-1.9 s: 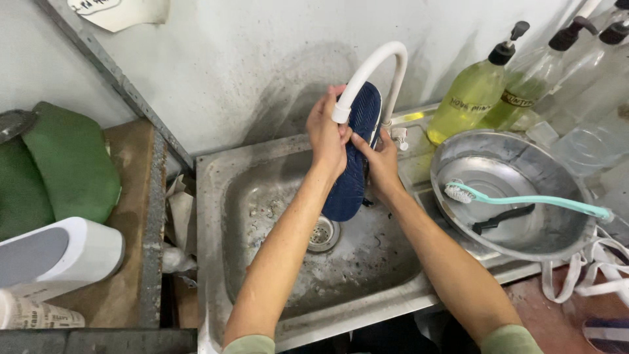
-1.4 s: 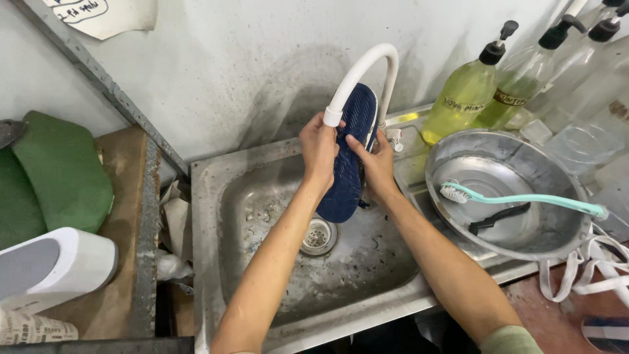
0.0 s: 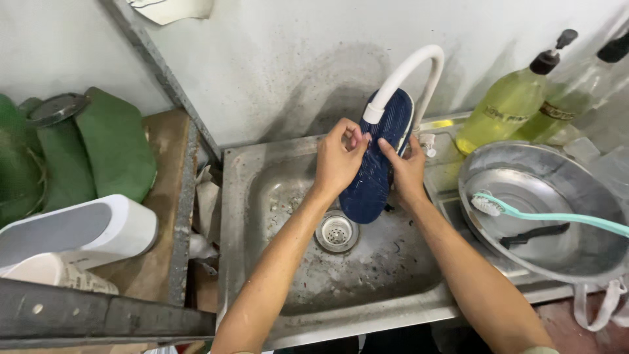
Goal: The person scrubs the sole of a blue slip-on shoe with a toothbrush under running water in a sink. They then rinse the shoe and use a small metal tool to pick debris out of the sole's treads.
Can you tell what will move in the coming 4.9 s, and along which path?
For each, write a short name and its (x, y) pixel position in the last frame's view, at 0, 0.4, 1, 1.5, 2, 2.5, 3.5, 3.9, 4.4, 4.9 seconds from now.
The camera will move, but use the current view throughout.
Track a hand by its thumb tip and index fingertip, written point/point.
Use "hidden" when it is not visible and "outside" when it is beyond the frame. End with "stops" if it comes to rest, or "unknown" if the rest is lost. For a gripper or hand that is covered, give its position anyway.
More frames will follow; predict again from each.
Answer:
blue slip-on shoe: (376, 157) (371, 156) (372, 157) (371, 158) (371, 158) (367, 162) (321, 161) (309, 144) (292, 146) (300, 151)
left hand: (368, 140)/(361, 144) (221, 115)/(172, 112) (310, 138)/(290, 116) (237, 121)/(199, 103) (255, 134)/(223, 115) (311, 160)/(314, 153) (304, 125)/(306, 131) (286, 107)/(288, 114) (268, 105)/(271, 114) (276, 110)/(278, 121)
right hand: (379, 138)/(395, 128) (377, 142)/(391, 133) (378, 143)/(391, 134) (376, 145)/(389, 136) (376, 145)/(388, 138) (374, 147)/(379, 140) (350, 166)/(344, 157) (359, 160)/(357, 162) (362, 159)/(363, 170) (367, 170)/(378, 174)

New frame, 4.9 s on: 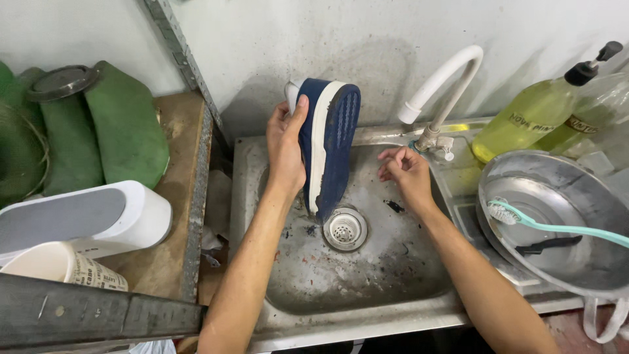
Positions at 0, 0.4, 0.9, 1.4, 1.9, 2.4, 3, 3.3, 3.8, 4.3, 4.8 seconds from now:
blue slip-on shoe: (327, 146) (327, 147) (325, 148) (390, 155) (435, 166) (299, 175) (325, 192) (324, 193) (325, 192) (341, 207) (349, 238)
small metal pick with white handle: hidden hidden hidden hidden hidden hidden hidden hidden hidden (386, 223) (407, 203)
left hand: (307, 101)/(306, 113) (305, 103)/(306, 115) (303, 103)/(304, 115) (382, 104)/(379, 111) (438, 113)/(431, 115) (254, 133)/(274, 132) (283, 143)/(292, 139) (286, 142)/(292, 158) (284, 145)/(298, 148) (304, 149)/(327, 153) (322, 171)/(344, 176)
right hand: (387, 169)/(399, 175) (382, 160)/(389, 165) (376, 165)/(375, 164) (432, 184)/(430, 187) (475, 196)/(484, 185) outside outside/(3, 279) (90, 295)/(112, 284) (127, 321)/(112, 299) (396, 259)/(380, 240) (421, 221)/(402, 204)

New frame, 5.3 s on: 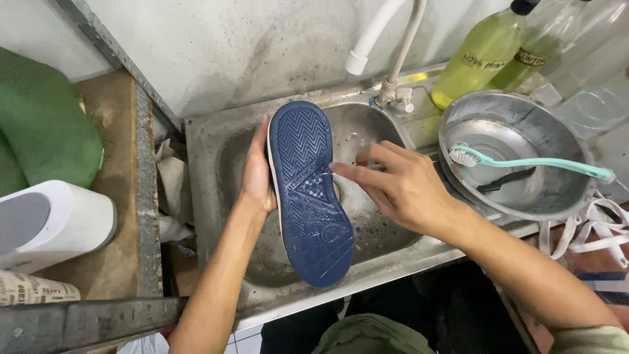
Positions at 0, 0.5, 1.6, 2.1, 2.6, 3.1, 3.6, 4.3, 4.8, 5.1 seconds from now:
blue slip-on shoe: (310, 194) (312, 195) (317, 198) (311, 198) (310, 201) (315, 200) (320, 203) (313, 202) (318, 203) (312, 199)
small metal pick with white handle: (332, 170) (305, 181) (313, 179) (389, 120) (383, 142) (338, 168) (353, 158) (344, 165) (375, 146) (395, 134)
left hand: (279, 122)/(305, 132) (274, 120)/(300, 141) (282, 116)/(309, 143) (267, 126)/(306, 136) (271, 128)/(303, 148) (273, 125)/(299, 142) (281, 126)/(304, 133) (270, 129)/(293, 143) (279, 129)/(301, 137) (272, 129)/(299, 140)
right hand: (357, 177)/(337, 175) (330, 178)/(315, 186) (336, 172)/(341, 186) (428, 110)/(406, 115) (410, 143)/(395, 144) (381, 169)/(352, 168) (384, 149)/(369, 151) (385, 169)/(357, 160) (384, 150)/(404, 154) (429, 134)/(413, 133)

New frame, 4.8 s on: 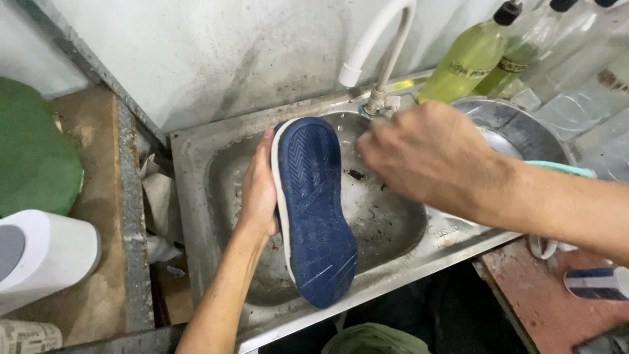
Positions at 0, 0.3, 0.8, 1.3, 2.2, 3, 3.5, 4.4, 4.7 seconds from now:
small metal pick with white handle: (371, 154) (391, 141) (338, 173) (336, 174) (333, 176) (333, 175) (332, 172) (390, 115) (372, 128)
left hand: (271, 138)/(293, 145) (263, 137)/(291, 148) (263, 138)/(286, 154) (252, 143)/(297, 153) (261, 139)/(288, 152) (263, 138)/(300, 151) (266, 137)/(291, 149) (259, 135)/(283, 150) (259, 138)/(281, 153)
right hand: (379, 156)/(399, 160) (426, 141)/(408, 140) (381, 166)/(352, 162) (447, 93)/(467, 123) (370, 162)/(354, 167) (374, 162)/(351, 166) (363, 165)/(369, 171) (440, 110)/(436, 123) (384, 153)/(355, 165)

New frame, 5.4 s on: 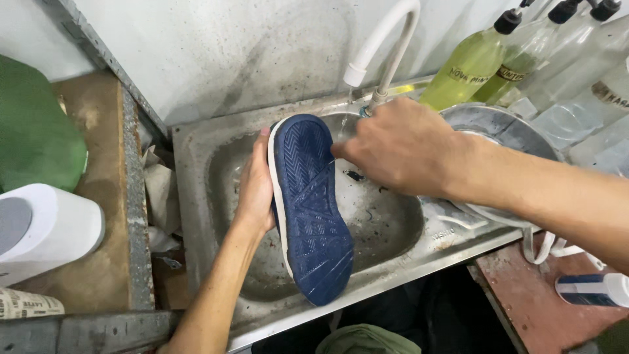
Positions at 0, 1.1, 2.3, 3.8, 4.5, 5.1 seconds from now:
small metal pick with white handle: (333, 160) (342, 162) (336, 175) (352, 155) (355, 164) (371, 152)
right hand: (344, 151)/(350, 154) (369, 149)/(343, 152) (356, 170)/(350, 182) (362, 153)/(371, 167) (363, 175)/(357, 176) (382, 164)/(381, 163)

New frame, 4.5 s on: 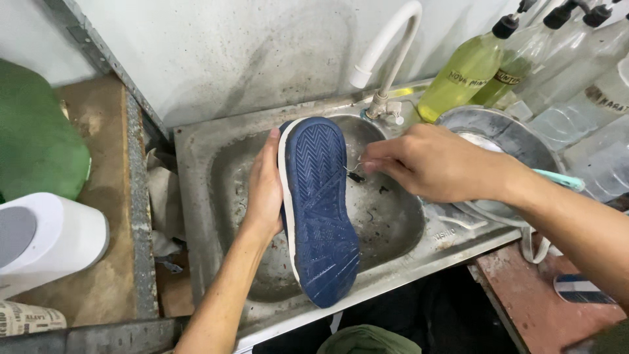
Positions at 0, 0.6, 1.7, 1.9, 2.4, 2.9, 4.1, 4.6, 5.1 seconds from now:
small metal pick with white handle: (359, 163) (375, 151) (355, 160) (354, 157) (372, 120) (350, 167) (353, 162) (364, 136) (371, 101)
right hand: (367, 174)/(360, 176) (386, 163)/(384, 162) (382, 163)/(377, 169) (383, 162)/(376, 166) (392, 127)/(384, 131) (371, 166)/(359, 174) (370, 168)/(357, 174) (377, 151)/(369, 154) (380, 113)/(375, 104)

